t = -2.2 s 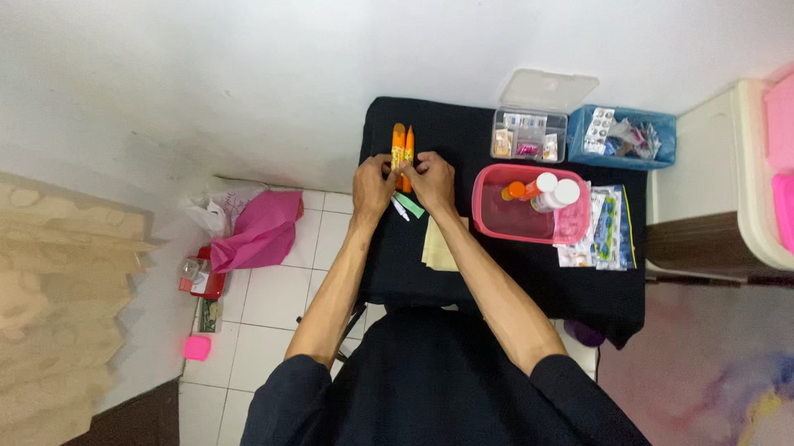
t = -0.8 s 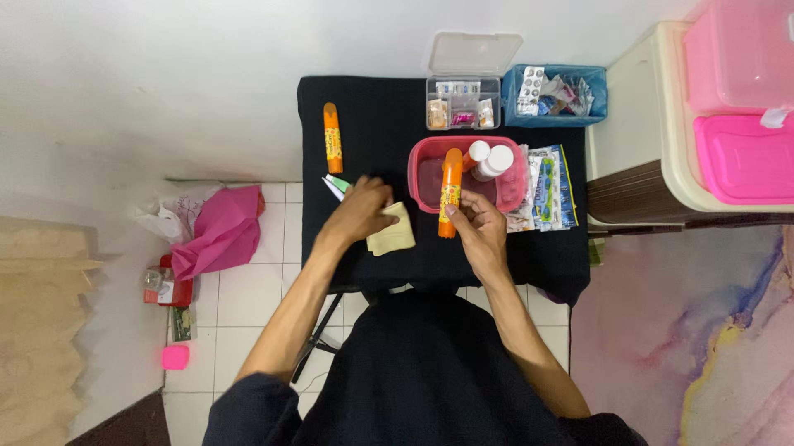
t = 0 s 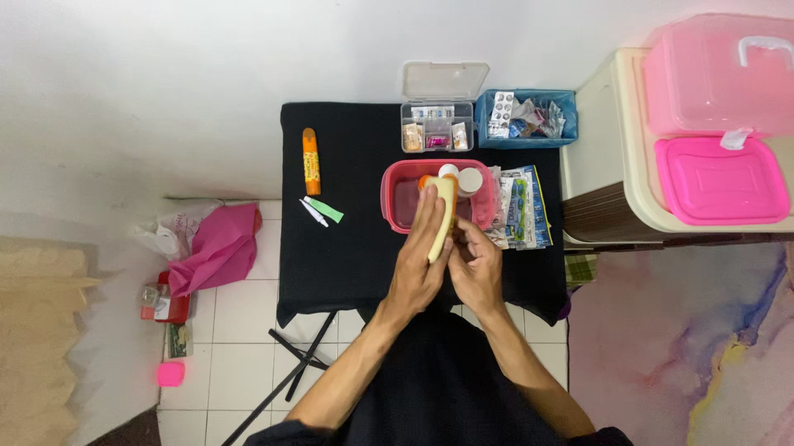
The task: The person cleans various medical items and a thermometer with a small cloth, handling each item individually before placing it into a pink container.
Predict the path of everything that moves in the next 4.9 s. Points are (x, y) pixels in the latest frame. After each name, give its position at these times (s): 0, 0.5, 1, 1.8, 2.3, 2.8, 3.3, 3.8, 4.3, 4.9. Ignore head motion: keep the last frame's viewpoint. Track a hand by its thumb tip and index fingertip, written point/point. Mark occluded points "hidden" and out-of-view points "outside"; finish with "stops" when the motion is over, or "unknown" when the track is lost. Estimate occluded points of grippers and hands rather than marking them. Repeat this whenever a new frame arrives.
orange tube with yellow label: (452, 225) (453, 227) (451, 227) (445, 220) (450, 214) (451, 233) (457, 239) (449, 236) (450, 235) (462, 248)
folded pale yellow cloth: (442, 213) (442, 204) (428, 211) (390, 206) (399, 223) (422, 219) (432, 224) (423, 223) (423, 220) (431, 233)
left hand: (450, 239)/(442, 199) (451, 231)/(449, 191) (426, 247)/(452, 203) (396, 226)/(387, 189) (402, 241)/(390, 204) (419, 248)/(442, 209) (416, 256)/(451, 223) (411, 250)/(440, 218) (409, 258)/(442, 216) (425, 270)/(460, 231)
right hand: (445, 241)/(446, 215) (448, 234)/(447, 210) (455, 234)/(446, 219) (460, 231)/(452, 217) (457, 231)/(459, 214) (452, 239)/(451, 225) (451, 244)/(451, 231) (453, 242)/(451, 229) (458, 235)/(451, 225) (480, 227)/(455, 239)

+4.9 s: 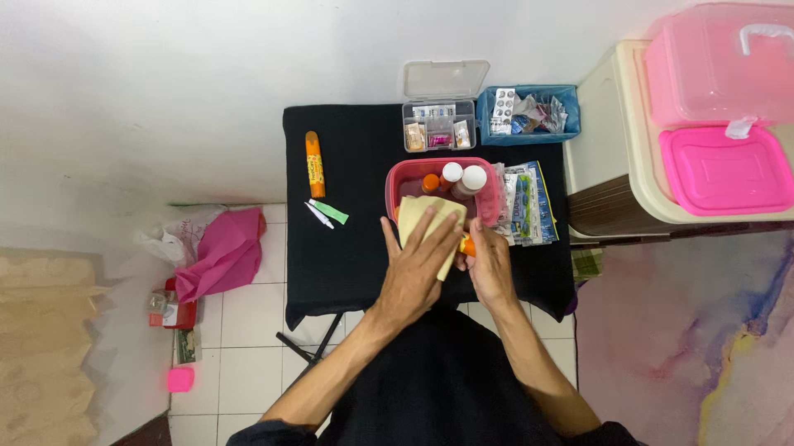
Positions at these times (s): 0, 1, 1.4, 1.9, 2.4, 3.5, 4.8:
orange tube with yellow label: (464, 244) (438, 216) (438, 220) (437, 226) (439, 230) (430, 225) (432, 235)
folded pale yellow cloth: (432, 230) (504, 195) (439, 219) (456, 192) (450, 196) (450, 212) (449, 215)
left hand: (427, 268)/(460, 227) (406, 225)/(413, 219) (425, 241)/(428, 221) (425, 246)/(428, 225) (436, 244)/(436, 222) (434, 244)/(429, 212) (430, 248)/(431, 224)
right hand: (481, 222)/(457, 235) (524, 194)/(516, 179) (433, 242)/(442, 202) (465, 218)/(460, 188) (457, 223)/(457, 187) (446, 237)/(440, 210) (446, 234)/(439, 209)

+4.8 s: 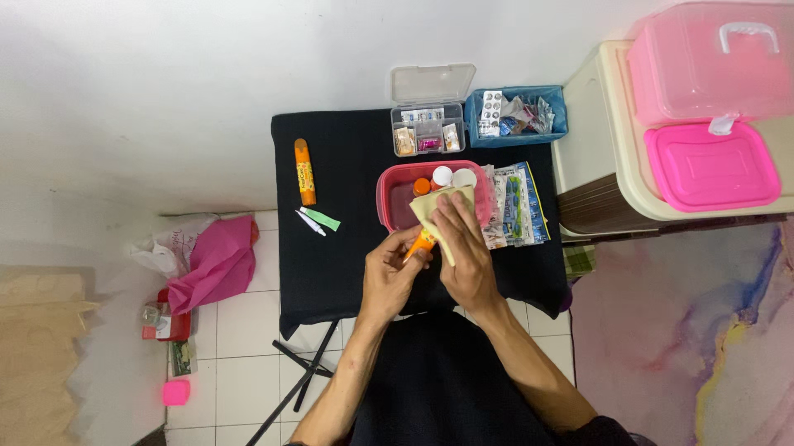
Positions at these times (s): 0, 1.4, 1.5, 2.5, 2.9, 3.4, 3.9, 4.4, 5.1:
orange tube with yellow label: (426, 238) (414, 231) (414, 230) (411, 228) (413, 232) (411, 234) (419, 234) (425, 235) (425, 234)
folded pale yellow cloth: (442, 217) (444, 220) (442, 220) (438, 225) (441, 226) (439, 230) (448, 227) (453, 227) (454, 228)
left hand: (425, 250)/(425, 226) (420, 240)/(415, 219) (418, 241)/(413, 219) (413, 236)/(405, 218) (420, 237)/(413, 223) (412, 236)/(406, 231) (412, 237)/(405, 233) (415, 237)/(412, 222) (415, 238)/(410, 227)
right hand: (439, 236)/(431, 211) (438, 244)/(426, 218) (444, 246)/(426, 218) (440, 251)/(434, 224) (446, 248)/(441, 219) (446, 255)/(433, 226) (457, 248)/(454, 219) (467, 249)/(462, 220) (464, 247)/(449, 222)

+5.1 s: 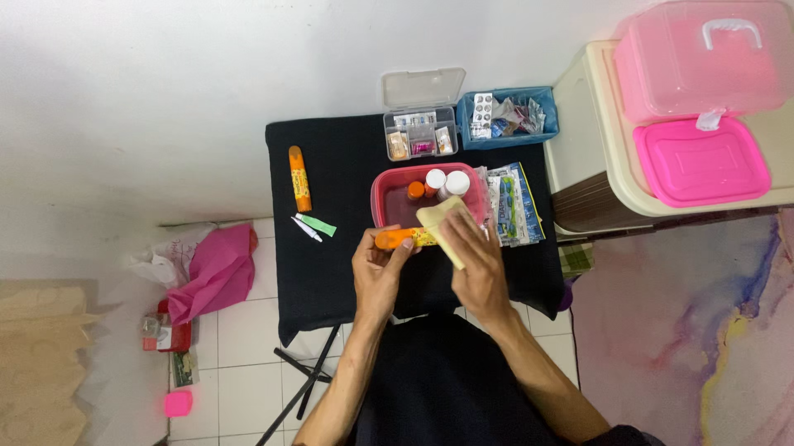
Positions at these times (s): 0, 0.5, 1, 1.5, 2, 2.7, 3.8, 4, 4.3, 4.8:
orange tube with yellow label: (418, 237) (420, 235) (424, 236) (417, 227) (401, 242) (445, 221) (435, 234) (444, 242) stops
folded pale yellow cloth: (447, 229) (439, 221) (453, 209) (457, 229) (426, 227) (374, 213) (373, 211) (415, 230) (399, 217) (393, 223)
left hand: (408, 241)/(402, 230) (420, 243)/(411, 240) (417, 245)/(410, 238) (407, 235)/(399, 227) (412, 238)/(417, 231) (371, 218)/(365, 210) (376, 228)/(366, 192) (412, 265)/(433, 222) (386, 247)/(398, 203) (381, 245)/(391, 204)
right hand: (457, 248)/(441, 223) (448, 244)/(436, 216) (465, 230)/(466, 198) (461, 250)/(455, 222) (422, 270)/(419, 223) (484, 223)/(468, 218) (460, 237)/(449, 226) (456, 238)/(442, 226) (457, 237)/(444, 228) (449, 249)/(444, 231)

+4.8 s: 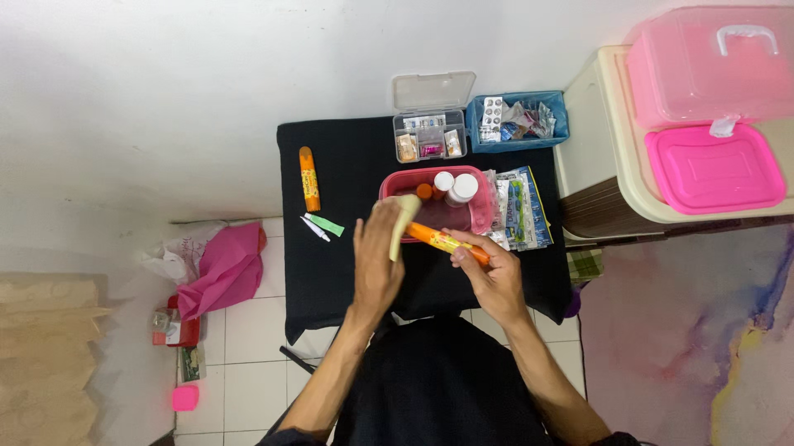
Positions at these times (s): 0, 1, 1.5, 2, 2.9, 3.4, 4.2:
folded pale yellow cloth: (402, 222) (399, 225) (415, 229) (419, 224) (412, 226) (400, 221) (422, 237)
left hand: (388, 243)/(400, 202) (390, 245)/(394, 207) (402, 256)/(414, 215) (417, 247)/(420, 208) (406, 250)/(417, 211) (384, 237)/(397, 202) (422, 270)/(442, 228)

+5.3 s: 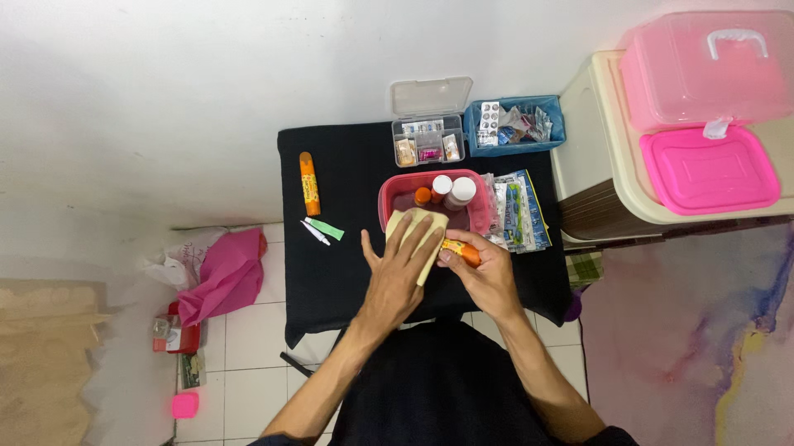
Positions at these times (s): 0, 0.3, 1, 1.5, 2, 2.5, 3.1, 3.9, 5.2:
orange tube with yellow label: (448, 245) (438, 248) (416, 246) (411, 241) (439, 237) (450, 211) (446, 217) (434, 222) (434, 222)
orange tube with yellow label: (309, 183) (309, 183) (309, 183) (309, 183) (309, 183) (309, 183) (309, 183) (309, 183) (331, 196)
folded pale yellow cloth: (417, 239) (390, 232) (360, 260) (372, 271) (362, 268) stops
left hand: (409, 275)/(439, 232) (389, 251)/(398, 210) (344, 261)/(345, 248) (361, 262)/(352, 247) (433, 250)/(438, 230) (448, 224)/(449, 201) (434, 210)/(434, 208) (396, 188)/(389, 185) (326, 205)/(331, 193)
right hand: (442, 254)/(441, 235) (439, 254)/(439, 234) (423, 251)/(423, 236) (417, 264)/(424, 249) (465, 240)/(482, 213) (488, 210)/(497, 193) (490, 211)/(492, 203) (442, 210)/(442, 199) (330, 211)/(331, 198)

